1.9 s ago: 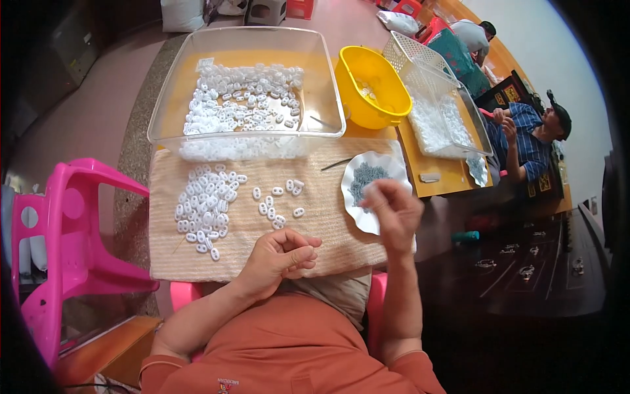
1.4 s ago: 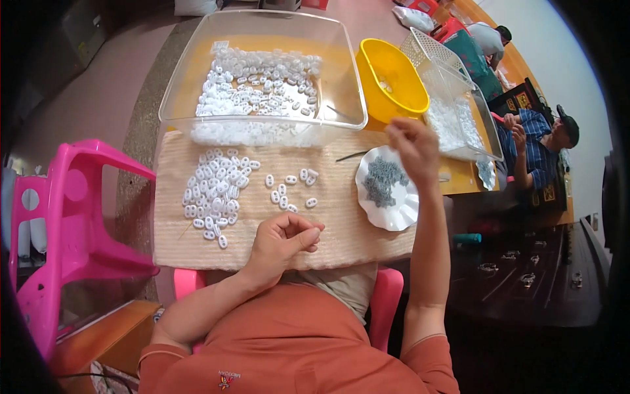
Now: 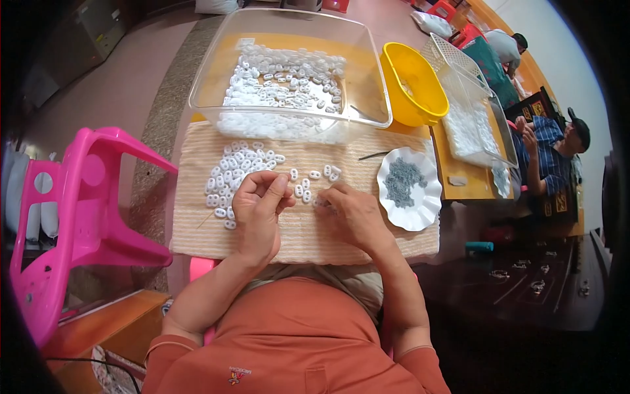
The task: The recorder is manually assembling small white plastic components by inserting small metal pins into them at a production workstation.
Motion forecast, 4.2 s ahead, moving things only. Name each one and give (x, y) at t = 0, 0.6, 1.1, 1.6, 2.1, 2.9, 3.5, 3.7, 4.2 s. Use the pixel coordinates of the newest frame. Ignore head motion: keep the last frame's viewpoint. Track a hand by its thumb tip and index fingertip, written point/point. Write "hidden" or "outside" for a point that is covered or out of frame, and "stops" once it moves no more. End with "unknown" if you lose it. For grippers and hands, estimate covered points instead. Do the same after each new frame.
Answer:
small group of white oval plastic pieces: (311, 185) hidden hidden hidden hidden (285, 183) (260, 179) (251, 175) hidden
left hand: (280, 180)/(276, 176) (354, 265)/(347, 262) (350, 255)/(344, 250) (351, 255)/(344, 250) (353, 256)/(345, 253) (350, 254)/(346, 250) (344, 246)/(341, 241) (342, 244)/(338, 240) (338, 245)/(331, 240)
right hand: (323, 210)/(325, 201) (279, 203)/(274, 189) (286, 201)/(277, 194) (277, 196)/(270, 185) (273, 201)/(259, 189) (300, 190)/(305, 167) (265, 179)/(269, 158) (253, 173)/(256, 153) (298, 134)/(291, 115)

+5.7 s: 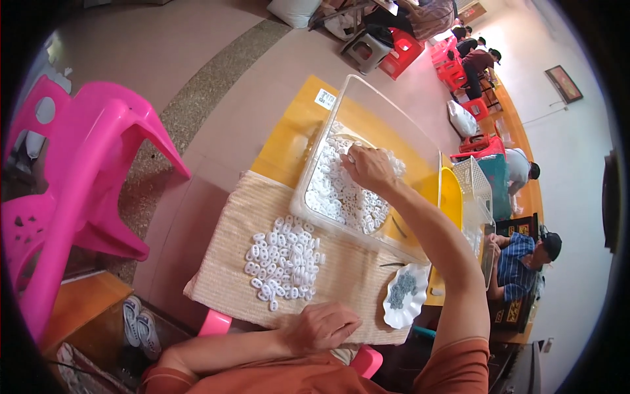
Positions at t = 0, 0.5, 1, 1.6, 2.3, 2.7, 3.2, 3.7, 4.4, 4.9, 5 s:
handful of white oval plastic pieces: hidden hidden (351, 281) (342, 283) (343, 287) (339, 288) (338, 283) (341, 283) (339, 285) (344, 289) (344, 289)
left hand: (355, 323)/(353, 320) (352, 325)/(352, 323) (356, 341)/(354, 339) (356, 343)/(354, 340) (353, 343)/(349, 339) (354, 343)/(351, 340) (354, 336)/(352, 333) stops
right hand: (344, 158)/(356, 161) (399, 171)/(403, 175) (346, 277)/(353, 279) (344, 294)/(353, 281) (358, 300)/(356, 291) (352, 284)/(351, 275) (347, 275)/(347, 269) (358, 284)/(355, 277) (351, 297)/(354, 288) (361, 294)/(363, 287) (366, 294)/(368, 287)

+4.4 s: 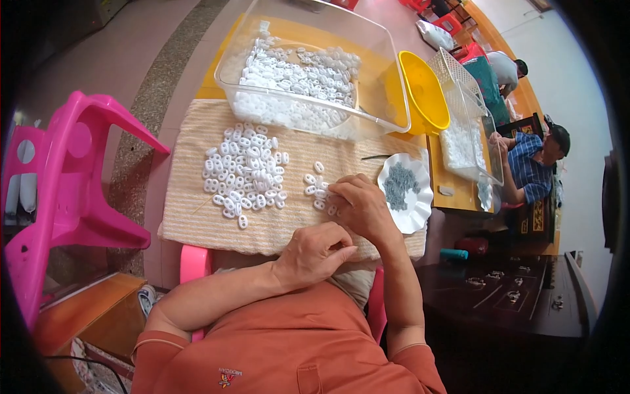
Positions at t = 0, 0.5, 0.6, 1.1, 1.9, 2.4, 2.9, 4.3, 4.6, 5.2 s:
small white plastic housing: hidden hidden hidden hidden hidden hidden (348, 255) (339, 254) (336, 252) (335, 251)
left hand: (350, 248)/(346, 244) (348, 247)/(345, 244) (348, 247)/(345, 244) (347, 251)/(345, 247) (343, 235)/(340, 231) (262, 274)/(262, 257) (341, 266)/(346, 248) (335, 259)/(336, 256) (332, 258)/(332, 256) (333, 260)/(330, 258)
right hand: (337, 201)/(335, 188) (347, 194)/(345, 183) (352, 193)/(350, 182) (351, 213)/(351, 204) (358, 215)/(357, 208) (353, 232)/(350, 222) (354, 252)/(351, 242) (413, 194)/(416, 188) stops

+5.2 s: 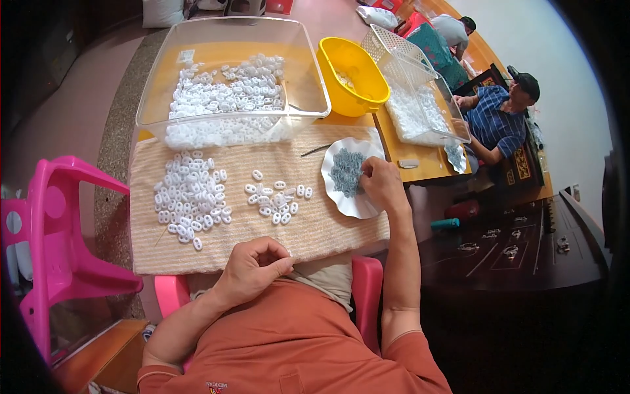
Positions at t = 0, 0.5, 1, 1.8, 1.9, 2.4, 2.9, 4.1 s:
right hand: (367, 174)/(367, 168) (368, 182)/(367, 174) (368, 185)/(367, 182) (366, 189)/(365, 188) (367, 194)/(365, 193) (360, 217)/(360, 212) (363, 214)/(359, 211) (366, 206)/(367, 203)

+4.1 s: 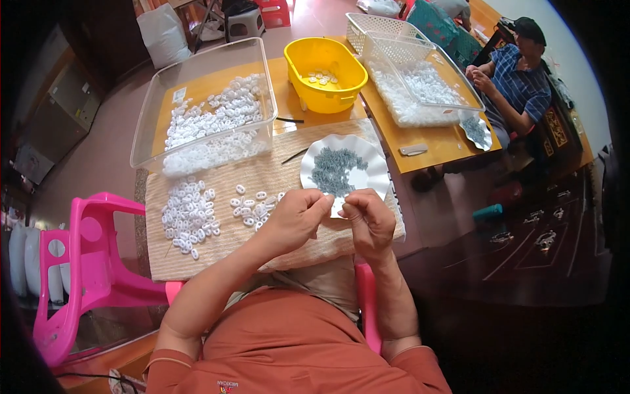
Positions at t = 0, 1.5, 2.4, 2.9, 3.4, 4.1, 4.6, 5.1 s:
small white plastic housing: hidden (295, 226) (288, 234) (287, 238) stops
left hand: (333, 199)/(327, 218) (287, 228)/(293, 221) (281, 235)/(288, 230) (281, 240)/(287, 233) stops
right hand: (348, 206)/(348, 203) (315, 223)/(313, 220) (300, 233)/(298, 233) (296, 239)/(295, 238) (291, 239)/(291, 238) (297, 241)/(296, 235) stops

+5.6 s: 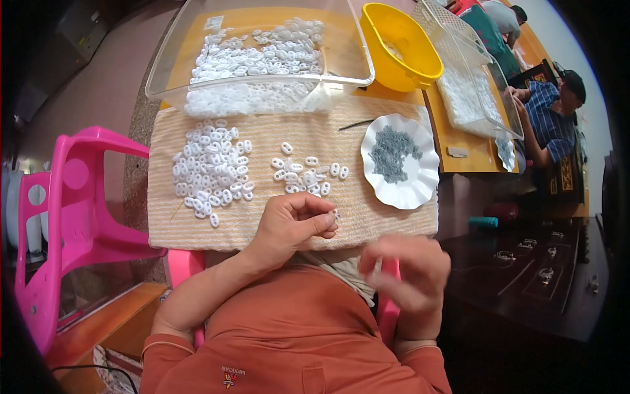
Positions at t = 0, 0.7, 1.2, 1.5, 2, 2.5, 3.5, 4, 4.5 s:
small white plastic housing: (334, 215) (301, 212) (298, 209) (301, 210) (302, 211) stops
white oval two-hole cap: hidden hidden hidden hidden (334, 194) (331, 198) (336, 196) (328, 205) (321, 211)
left hand: (330, 218)/(333, 210) (293, 215)/(295, 205) (293, 212)/(296, 205) (296, 214)/(299, 206) stops
right hand: (372, 278)/(372, 261) (347, 279)/(344, 274) (331, 194)/(330, 180) (337, 191)/(336, 182) (333, 202)/(331, 183) (331, 205)/(329, 185) (335, 202)/(334, 185) (327, 214)/(324, 192) (323, 220)/(318, 199)

